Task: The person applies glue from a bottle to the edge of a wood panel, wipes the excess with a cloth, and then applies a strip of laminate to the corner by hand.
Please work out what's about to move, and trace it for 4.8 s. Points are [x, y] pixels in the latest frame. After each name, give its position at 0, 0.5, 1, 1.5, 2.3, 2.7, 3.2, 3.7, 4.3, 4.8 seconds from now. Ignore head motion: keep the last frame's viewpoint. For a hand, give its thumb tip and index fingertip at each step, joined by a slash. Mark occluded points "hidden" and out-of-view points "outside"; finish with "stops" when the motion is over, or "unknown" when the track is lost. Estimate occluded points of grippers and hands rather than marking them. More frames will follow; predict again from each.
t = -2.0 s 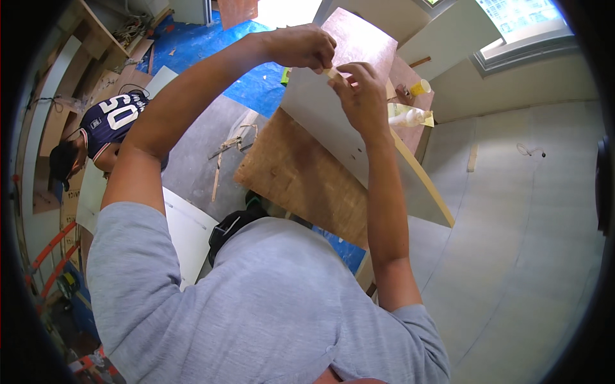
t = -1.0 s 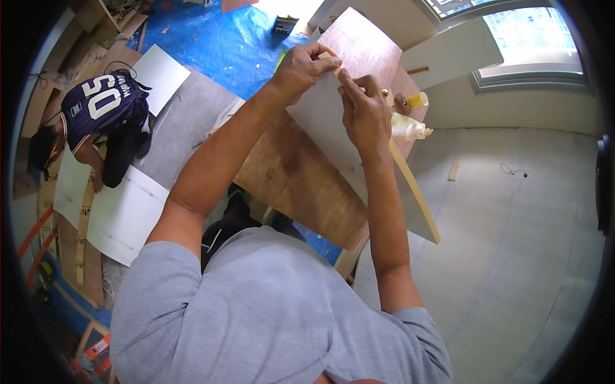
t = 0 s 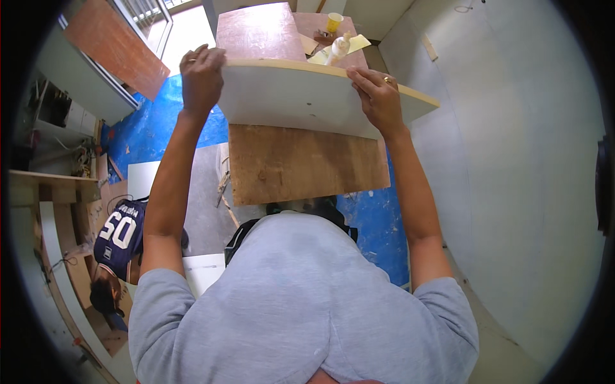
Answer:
laminated wood panel: [307, 96] [319, 98] [298, 101] [307, 105] [340, 111] [356, 110] [379, 119] [363, 116] [335, 107] [343, 115]
left hand: [223, 57]/[224, 52] [310, 77]/[310, 61] [256, 78]/[252, 60] [255, 59]/[253, 58] [274, 87]/[275, 50] [339, 83]/[336, 55] [376, 95]/[362, 86] [413, 119]/[421, 84] [244, 45]/[231, 30] [378, 83]/[366, 53]
right hand: [357, 85]/[350, 73] [352, 83]/[345, 72] [358, 86]/[351, 74] [356, 91]/[351, 80] [409, 103]/[417, 92] [425, 98]/[433, 95] [425, 98]/[434, 99] [418, 91]/[421, 90] [426, 97]/[424, 95] [430, 99]/[430, 95]

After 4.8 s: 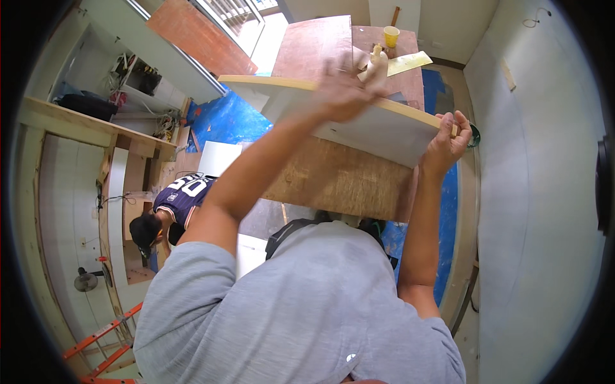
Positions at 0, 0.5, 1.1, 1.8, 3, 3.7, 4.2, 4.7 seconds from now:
laminated wood panel: [344, 125] [329, 117] [318, 119] [296, 111] [285, 115] [287, 114] [281, 108] [287, 113]
left hand: [384, 93]/[379, 62] [279, 85]/[282, 76] [284, 87]/[288, 75] [250, 83]/[250, 74] [244, 76]/[246, 69] [248, 76]/[237, 69] [243, 76]/[225, 66] [250, 81]/[246, 81]
right hand: [451, 114]/[456, 111] [434, 100]/[441, 94] [340, 95]/[345, 88] [300, 88]/[296, 80] [257, 82]/[246, 77] [259, 81]/[256, 73] [258, 84]/[252, 63] [258, 91]/[257, 68]

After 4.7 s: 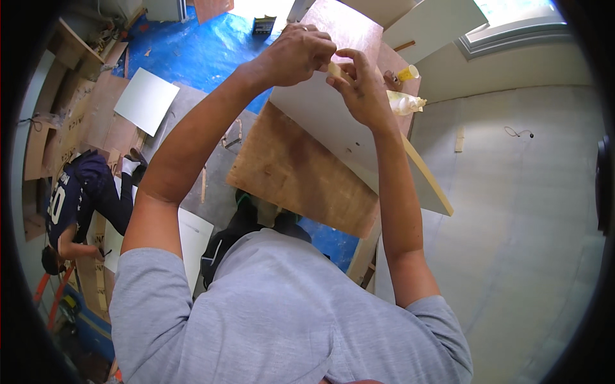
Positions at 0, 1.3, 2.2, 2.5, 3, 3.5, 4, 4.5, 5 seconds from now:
laminated wood panel: [351, 132] [378, 157] [413, 187] [416, 184] [425, 184] [389, 159] [372, 149] [394, 172] [401, 173]
white cloth: hidden [407, 162] [407, 162] [393, 164] [458, 170] [450, 163] [440, 165] [409, 131] [393, 128]
left hand: [321, 59]/[319, 58] [323, 81]/[325, 63] [401, 209]/[417, 176] [408, 201]/[420, 173] [431, 190]/[438, 156] [443, 164]/[439, 157] [432, 171]/[437, 157] [416, 134]/[412, 126] [402, 131]/[392, 130]
right hand: [328, 82]/[339, 52] [442, 189]/[449, 175] [418, 228]/[429, 198] [389, 175]/[393, 160] [467, 167]/[458, 159] [433, 185]/[454, 157] [415, 186]/[427, 176] [421, 184]/[426, 175] [413, 188]/[420, 178]

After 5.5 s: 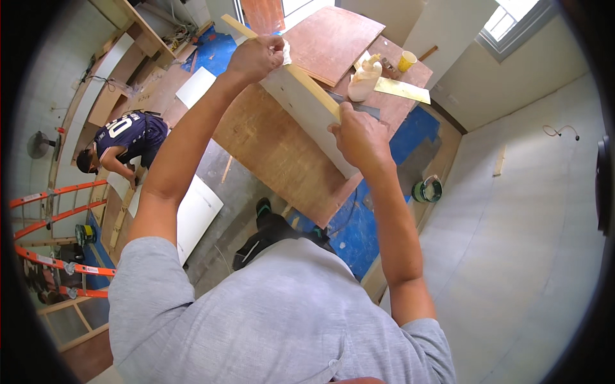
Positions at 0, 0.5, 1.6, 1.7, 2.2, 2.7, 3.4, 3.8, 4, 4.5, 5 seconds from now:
laminated wood panel: [303, 103] [302, 100] [285, 91] [288, 92] [284, 89] [289, 87] [320, 107] [333, 111] [332, 110] [319, 125] [311, 125]
white cloth: [283, 51] [280, 45] [295, 62] [276, 48] [246, 28] [246, 23] [281, 82] [288, 80] [334, 121] [291, 111] [320, 143]
left hand: [285, 52]/[283, 51] [276, 46]/[273, 46] [300, 71]/[298, 69] [278, 51]/[277, 52] [242, 24]/[241, 26] [239, 19]/[240, 21] [284, 70]/[279, 70] [301, 69]/[294, 68] [346, 117]/[341, 116] [298, 105]/[301, 96] [309, 168]/[321, 162]
right hand: [332, 128]/[347, 119] [334, 128]/[350, 121] [339, 140]/[349, 126] [339, 143]/[348, 129] [337, 135]/[350, 124] [343, 133]/[355, 121] [357, 163]/[367, 138] [341, 149]/[356, 131] [339, 147]/[351, 131] [329, 165]/[336, 144] [313, 184]/[319, 158]

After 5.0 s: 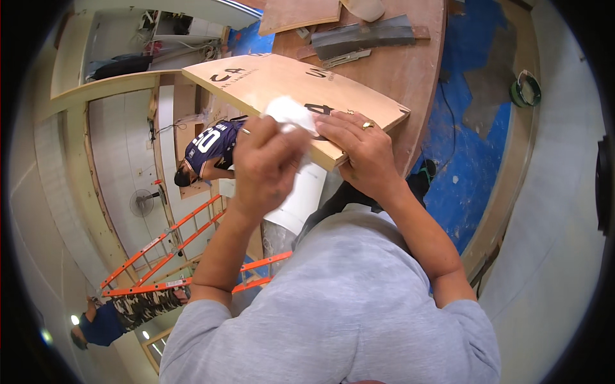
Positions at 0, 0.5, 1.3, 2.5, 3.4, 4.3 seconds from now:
laminated wood panel: [293, 93] [289, 100] [275, 101] [278, 97] [289, 92] [257, 69]
white cloth: [290, 117] [232, 106] [220, 99] [233, 107] [255, 89] [302, 49]
left hand: [301, 147]/[306, 136] [232, 103]/[232, 99] [219, 95]/[222, 90] [237, 119]/[238, 109] [255, 104]/[262, 95] [321, 68]/[323, 63]
right hand: [337, 152]/[318, 125] [339, 155]/[321, 133] [341, 155]/[326, 135] [333, 163]/[328, 152] [342, 140]/[329, 118] [352, 83]/[346, 73]

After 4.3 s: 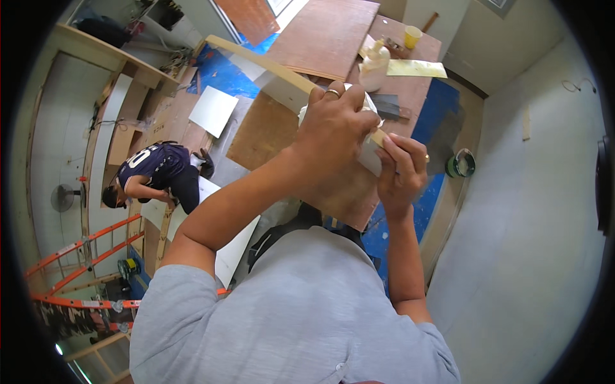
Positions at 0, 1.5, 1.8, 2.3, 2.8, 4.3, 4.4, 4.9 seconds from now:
laminated wood panel: [303, 104] [305, 128] [268, 131] [239, 155] [228, 152] [292, 136] [284, 137] [291, 141]
white cloth: [357, 108] [308, 190] [284, 205] [212, 229] [219, 238] [186, 90] [156, 87] [304, 180]
left hand: [368, 129]/[371, 125] [312, 147]/[310, 150] [302, 151]/[283, 148] [230, 202]/[229, 178] [227, 210]/[215, 191] [217, 98]/[228, 75] [180, 68]/[181, 57] [317, 170]/[314, 168]
right hand: [382, 147]/[385, 140] [350, 182]/[374, 145] [306, 209]/[317, 176] [264, 226]/[247, 183] [226, 101]/[215, 105] [347, 134]/[359, 120] [343, 135]/[355, 118] [323, 108]/[333, 95]

